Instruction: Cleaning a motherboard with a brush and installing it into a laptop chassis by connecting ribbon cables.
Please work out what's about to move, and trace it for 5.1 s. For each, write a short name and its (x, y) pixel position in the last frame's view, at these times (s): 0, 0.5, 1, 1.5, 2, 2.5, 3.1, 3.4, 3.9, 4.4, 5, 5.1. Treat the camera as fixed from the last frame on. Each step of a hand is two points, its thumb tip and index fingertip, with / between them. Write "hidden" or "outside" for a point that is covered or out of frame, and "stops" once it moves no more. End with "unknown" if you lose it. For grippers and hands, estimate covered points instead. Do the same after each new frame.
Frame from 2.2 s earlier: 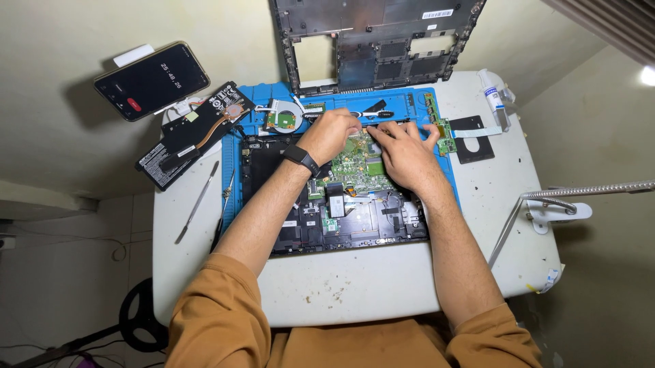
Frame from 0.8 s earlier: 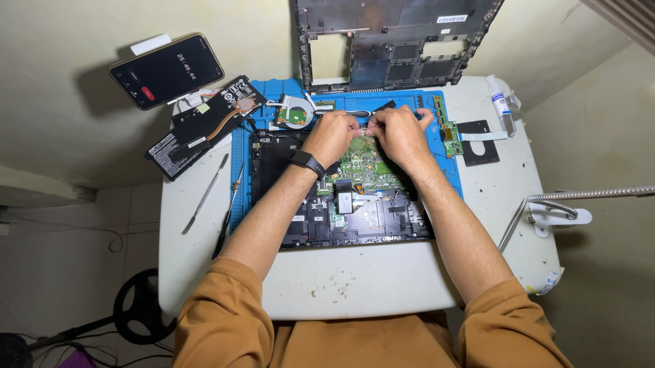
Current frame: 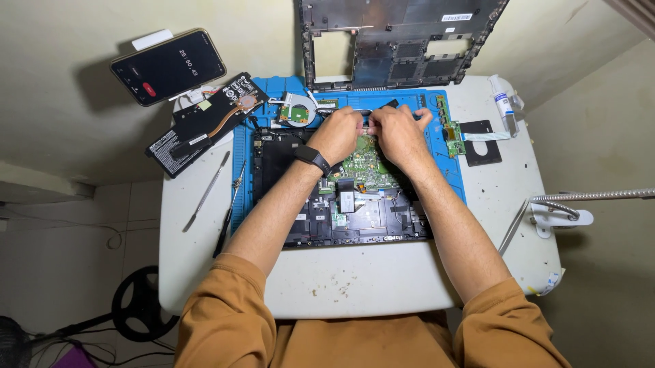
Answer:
left hand: (360, 134)/(356, 134) (361, 133)/(367, 124) (364, 133)/(364, 132) (364, 136)/(366, 133) (357, 140)/(362, 142) (353, 142)/(366, 141) (345, 170)/(351, 159) (338, 169)/(342, 159) (324, 157)/(327, 147) (292, 139)/(297, 132) (234, 133)/(234, 110) (239, 133)/(241, 109)
right hand: (373, 132)/(376, 132) (402, 127)/(400, 125) (398, 133)/(385, 129) (396, 134)/(385, 129) (433, 134)/(419, 115) (441, 146)/(430, 131) (414, 138)/(414, 119) (413, 136)/(414, 123) (421, 134)/(410, 130) (418, 136)/(410, 131) (402, 130)/(403, 123) (403, 130)/(403, 123)

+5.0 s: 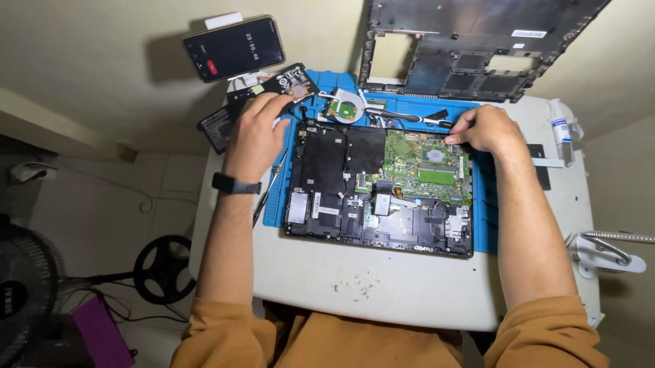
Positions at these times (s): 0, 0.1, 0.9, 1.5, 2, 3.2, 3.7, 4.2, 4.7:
left hand: (286, 120)/(290, 98) (290, 120)/(297, 97) (312, 117)/(307, 107) (300, 116)/(304, 120) (298, 154)/(307, 139) (304, 153)/(314, 147) (343, 184)/(334, 156) (342, 182)/(339, 157) (335, 181)/(331, 152)
right hand: (448, 142)/(450, 135) (449, 142)/(450, 135) (450, 141)/(452, 136) (450, 141)/(451, 135) (448, 142)/(450, 136) (446, 142)/(449, 134) (450, 175)/(467, 147) (466, 179)/(483, 163) (468, 175)/(477, 161)

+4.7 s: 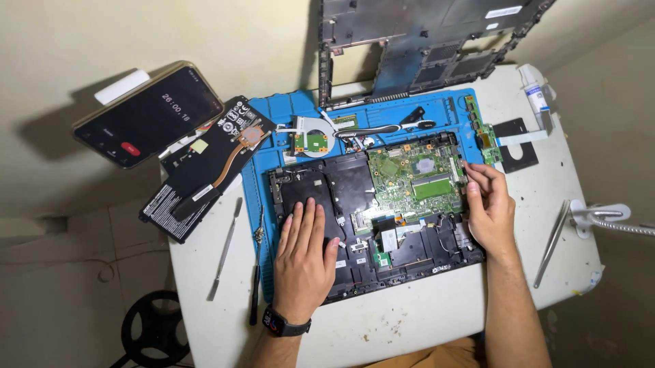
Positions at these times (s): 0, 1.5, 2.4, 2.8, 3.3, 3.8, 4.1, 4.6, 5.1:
left hand: (337, 240)/(321, 207) (339, 240)/(332, 216) (294, 291)/(287, 274) (293, 293)/(281, 275) (291, 302)/(283, 286) (292, 301)/(282, 283) (293, 302)/(283, 283) (289, 304)/(283, 288) (297, 308)/(290, 293)
right hand: (472, 185)/(475, 166) (471, 205)/(478, 181) (486, 203)/(490, 194) (482, 203)/(489, 195) stops

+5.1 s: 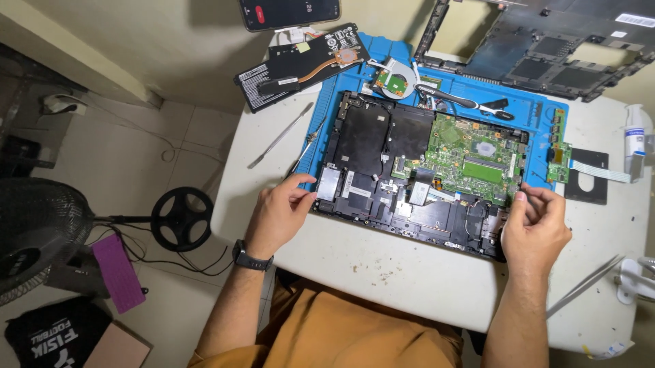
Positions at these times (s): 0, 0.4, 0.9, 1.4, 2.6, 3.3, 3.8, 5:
precision screwdriver with dark blue handle: (301, 156) (301, 156) (301, 156) (301, 156) (302, 159) (319, 92) (376, 114) (385, 128)
left hand: (314, 197)/(315, 183) (349, 193)/(346, 194) (396, 218)/(388, 185) (359, 196)/(360, 189) (298, 164)/(294, 150) (323, 113)/(328, 63) (382, 114)/(327, 68) (400, 136)/(343, 86)
right hand: (524, 195)/(531, 191) (527, 196)/(529, 192) (524, 197)/(528, 193) (521, 198)/(526, 193) (540, 200)/(530, 206) (536, 205)/(527, 209) (444, 164)/(444, 154) (444, 167)/(446, 167)

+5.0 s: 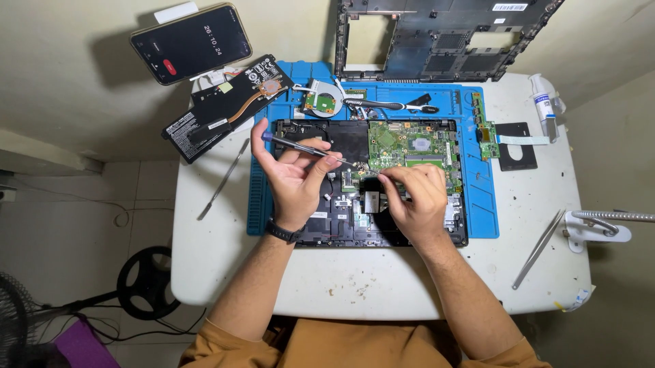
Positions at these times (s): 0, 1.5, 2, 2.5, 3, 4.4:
precision screwdriver with dark blue handle: (315, 151) (308, 151) (318, 157) (318, 158) (311, 156) (358, 143)
left hand: (332, 156)/(264, 122) (317, 149)/(248, 129) (327, 155)/(251, 133) (328, 155)/(253, 133) (320, 155)/(242, 135) (365, 147)/(350, 96)
right hand: (382, 174)/(383, 173) (407, 165)/(405, 163) (398, 168)/(397, 169) (394, 169)/(394, 167) (405, 166)/(408, 146) (369, 206)/(371, 186)

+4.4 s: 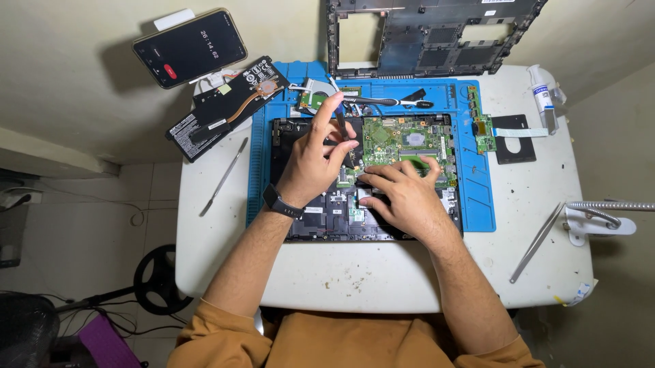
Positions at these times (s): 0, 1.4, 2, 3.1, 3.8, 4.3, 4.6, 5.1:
precision screwdriver with dark blue handle: (345, 137) (356, 132) (358, 133) (358, 140) (357, 138) (350, 143) (328, 140) (244, 185)
left hand: (353, 141)/(334, 91) (358, 130)/(366, 96) (365, 132)/(369, 97) (365, 139)/(365, 106) (365, 136)/(364, 102) (358, 141)/(357, 111) (327, 132)/(302, 107) (221, 200)/(213, 218)

